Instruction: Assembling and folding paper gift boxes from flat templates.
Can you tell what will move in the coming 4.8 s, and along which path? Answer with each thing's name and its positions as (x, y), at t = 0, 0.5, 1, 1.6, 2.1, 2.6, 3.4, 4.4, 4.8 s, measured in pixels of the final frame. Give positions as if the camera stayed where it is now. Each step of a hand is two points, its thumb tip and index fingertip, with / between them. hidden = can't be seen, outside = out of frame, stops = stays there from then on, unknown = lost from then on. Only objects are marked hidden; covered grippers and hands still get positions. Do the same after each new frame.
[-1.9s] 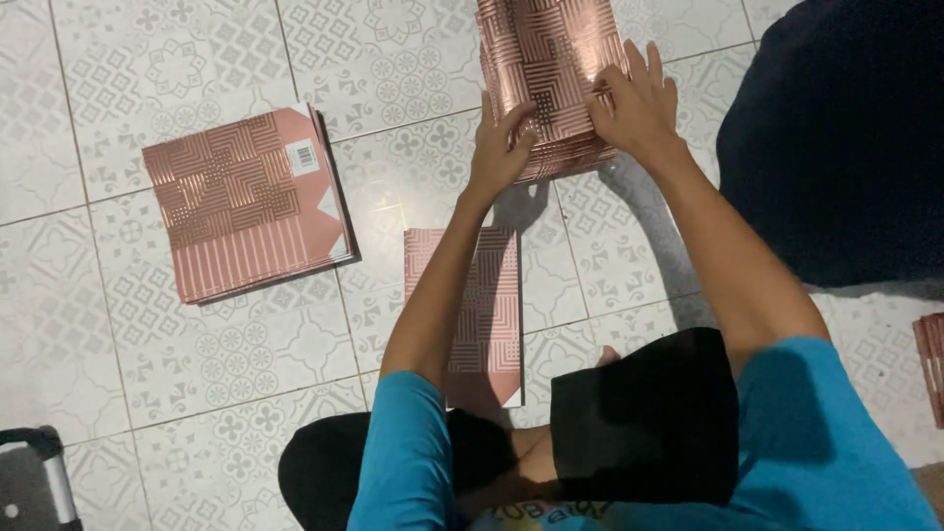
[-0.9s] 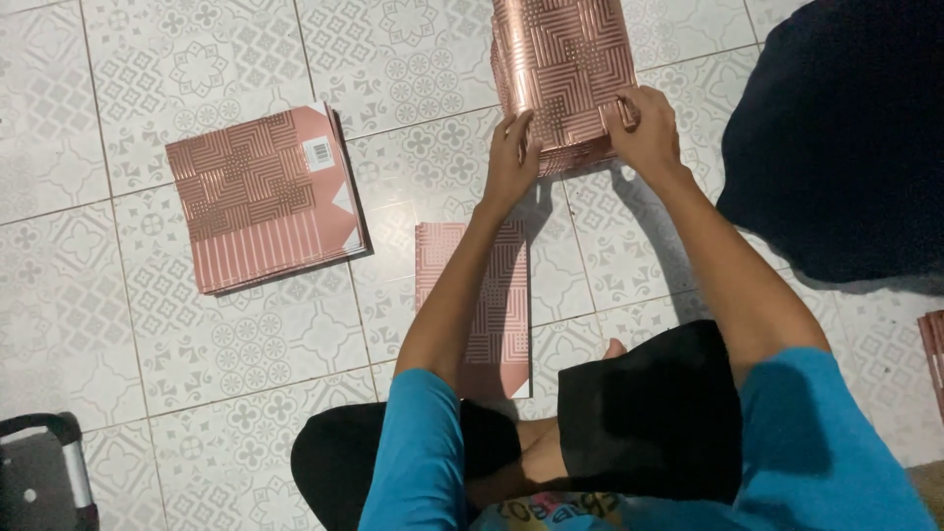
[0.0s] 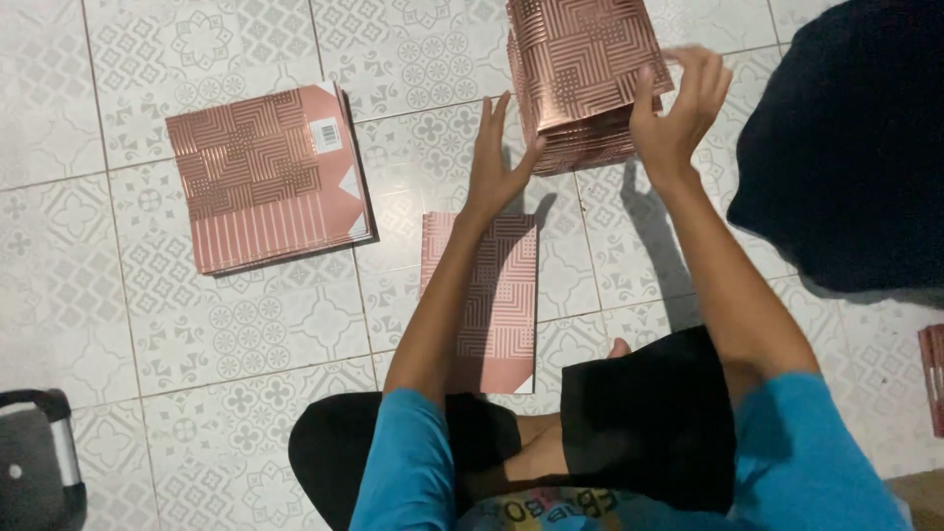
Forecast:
pink patterned paper gift bag template with white inside: (487, 302) (463, 291) (465, 283) (462, 315) (448, 381) (470, 340) (458, 330) (474, 321) (489, 295)
left hand: (542, 147)/(506, 97) (448, 309)/(410, 282) (426, 319)/(365, 244) (516, 337)/(464, 289) (504, 365)/(488, 336) (480, 370)/(443, 348) (448, 326)/(443, 315) (468, 312)/(471, 289) (493, 309)/(486, 298)
right hand: (643, 75)/(659, 60) (491, 270)/(522, 235) (553, 240)/(570, 219) (536, 299)/(535, 288) (508, 354)/(503, 310) (529, 307)/(517, 307) (503, 350)/(482, 306) (509, 303)/(513, 282) (535, 291)/(522, 282)

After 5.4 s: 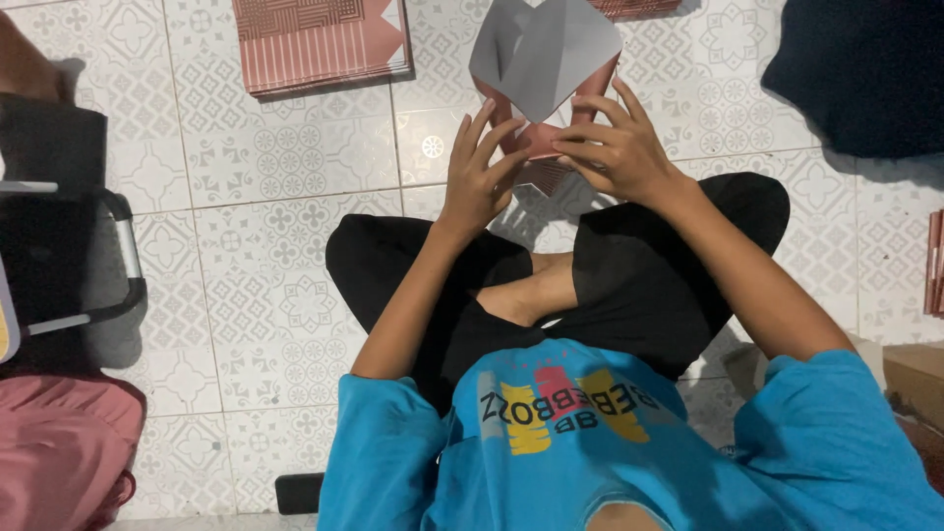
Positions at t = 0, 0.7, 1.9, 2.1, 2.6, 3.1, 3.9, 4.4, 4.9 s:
pink patterned paper gift bag template with white inside: (544, 89) (541, 78) (523, 71) (522, 71) (509, 86) (511, 79) (499, 75) (490, 79) (486, 82)
left hand: (523, 165)/(529, 152) (532, 166)/(541, 146) (520, 158)/(518, 155) (513, 159)/(512, 158) (503, 163)/(506, 107) (475, 130)/(485, 110) (480, 141)/(490, 131) (493, 148)/(497, 145) (492, 146)/(499, 146)
right hand: (563, 156)/(555, 144) (553, 159)/(544, 153) (532, 149)/(531, 148) (548, 144)/(546, 143) (571, 144)/(562, 141) (516, 161)/(517, 136) (503, 152)/(496, 136) (514, 149)/(505, 148) (514, 152)/(507, 147)

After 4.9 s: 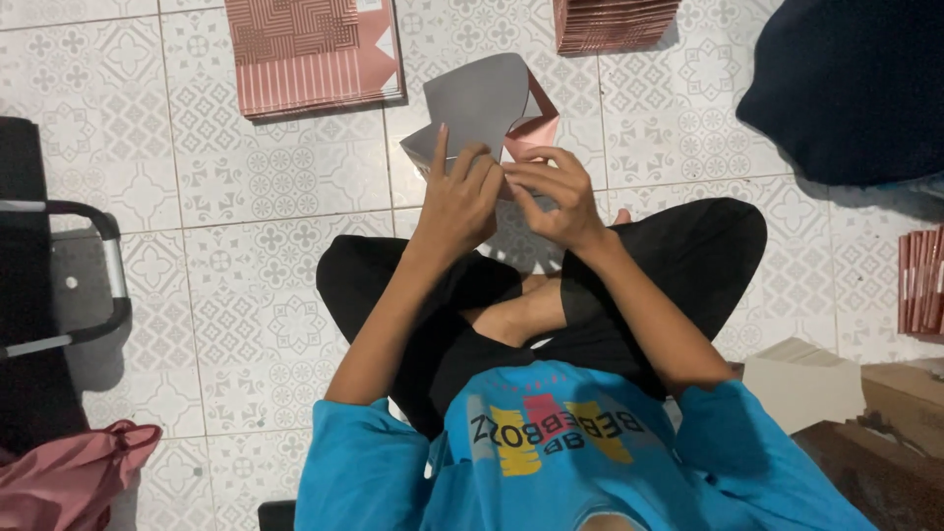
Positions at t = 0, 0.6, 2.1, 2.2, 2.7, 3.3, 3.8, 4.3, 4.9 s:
pink patterned paper gift bag template with white inside: (482, 118) (475, 133) (489, 130) (492, 135) (483, 148) (525, 113) (553, 118) stops
left hand: (488, 177)/(495, 178) (495, 185)/(501, 179) (519, 195)/(514, 200) (513, 204)/(510, 208) (480, 204)/(508, 205) (506, 197)/(504, 159) (520, 202)/(528, 178) (532, 193)/(529, 178) (527, 191)/(520, 181)
right hand: (509, 183)/(503, 179) (531, 180)/(518, 180) (525, 204)/(527, 197) (541, 195)/(539, 174) (567, 168)/(537, 157) (560, 174)/(565, 168) (574, 178)/(563, 168) (577, 176)/(557, 164) (576, 183)/(567, 173)

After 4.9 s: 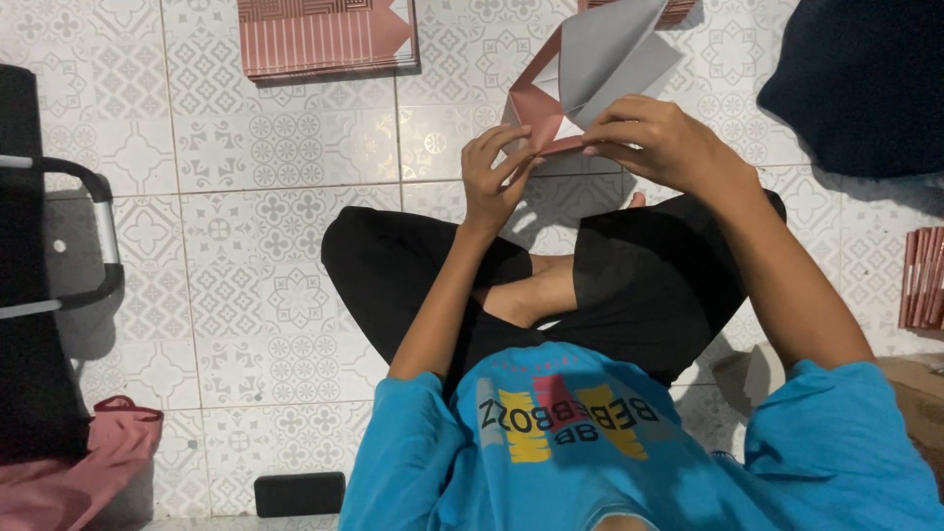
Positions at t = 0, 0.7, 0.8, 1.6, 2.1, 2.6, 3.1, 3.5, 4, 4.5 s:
pink patterned paper gift bag template with white inside: (583, 83) (596, 80) (596, 78) (588, 88) (594, 95) (593, 94) (598, 104) (606, 101) (593, 103) (545, 134)
left hand: (543, 161)/(537, 150) (558, 153)/(559, 140) (553, 155)/(555, 144) (549, 164)/(548, 151) (546, 172)/(550, 160) (542, 170)/(540, 159) (543, 172)/(541, 165) (548, 173)/(546, 164) (543, 176)/(541, 167) (577, 183)/(535, 117)
right hand: (598, 153)/(589, 142) (593, 144)/(588, 134) (593, 145)/(587, 134) (593, 146)/(589, 144) (582, 158)/(579, 154) (585, 159)/(576, 152) (568, 157)/(566, 152) (572, 161)/(572, 154) (593, 149)/(610, 150) (616, 163)/(633, 144)

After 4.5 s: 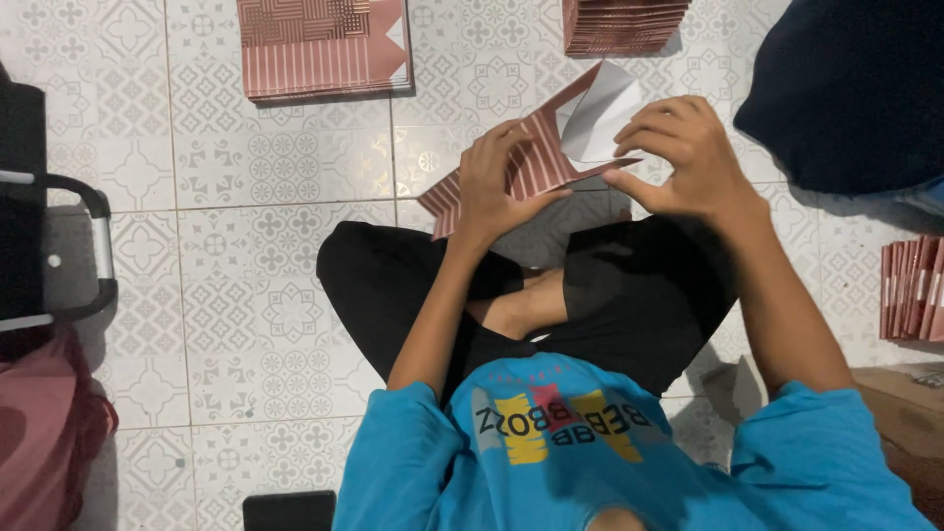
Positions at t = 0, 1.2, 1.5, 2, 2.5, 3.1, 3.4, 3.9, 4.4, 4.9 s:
pink patterned paper gift bag template with white inside: (540, 148) (551, 121) (549, 120) (546, 113) (523, 131) (532, 125) (532, 125) (533, 120) (531, 115) (543, 110)
left hand: (571, 194)/(531, 132) (548, 197)/(540, 166) (550, 188)/(551, 141) (500, 165)/(506, 153) (477, 160)/(497, 131) (525, 188)/(522, 161) (522, 191)/(523, 161) (518, 185)/(523, 161) (517, 177)/(517, 168) (533, 180)/(533, 174)
right hand: (607, 175)/(623, 158) (578, 197)/(569, 167) (581, 181)/(567, 168) (549, 188)/(539, 172) (571, 166)/(553, 146) (557, 178)/(568, 155) (563, 185)/(565, 159) (554, 185)/(562, 164) (554, 175)/(553, 168) (554, 178)/(553, 168)

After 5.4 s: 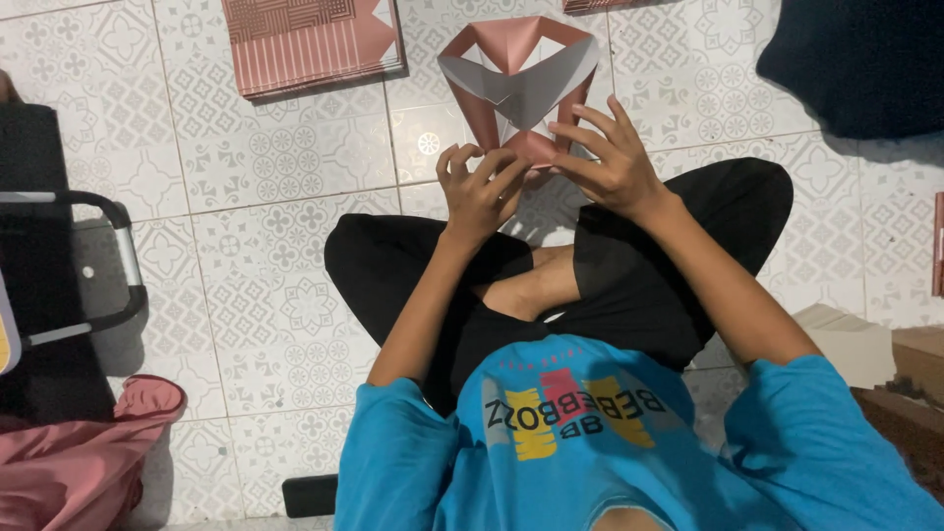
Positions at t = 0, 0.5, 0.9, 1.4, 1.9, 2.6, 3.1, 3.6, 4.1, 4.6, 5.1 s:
pink patterned paper gift bag template with white inside: (521, 91) (521, 89) (519, 87) (522, 86) (517, 85) (511, 89) (504, 88) (502, 88) (527, 85) (520, 80) (513, 86)
left hand: (531, 171)/(526, 158) (532, 173)/(526, 157) (516, 173)/(515, 158) (518, 169)/(518, 165) (516, 172)/(519, 166) (515, 169)/(515, 163) (528, 171)/(531, 154) (536, 170)/(536, 150) (483, 133)/(496, 95) (480, 132)/(496, 97) (496, 145)/(503, 122)
right hand: (555, 164)/(551, 156) (566, 166)/(561, 156) (554, 157)/(546, 154) (542, 156)/(537, 156) (524, 161)/(524, 162) (561, 150)/(557, 149) (554, 159)/(545, 157) (553, 154)/(544, 152) (548, 160)/(549, 150) (519, 154)/(523, 112) (508, 156)/(509, 135)

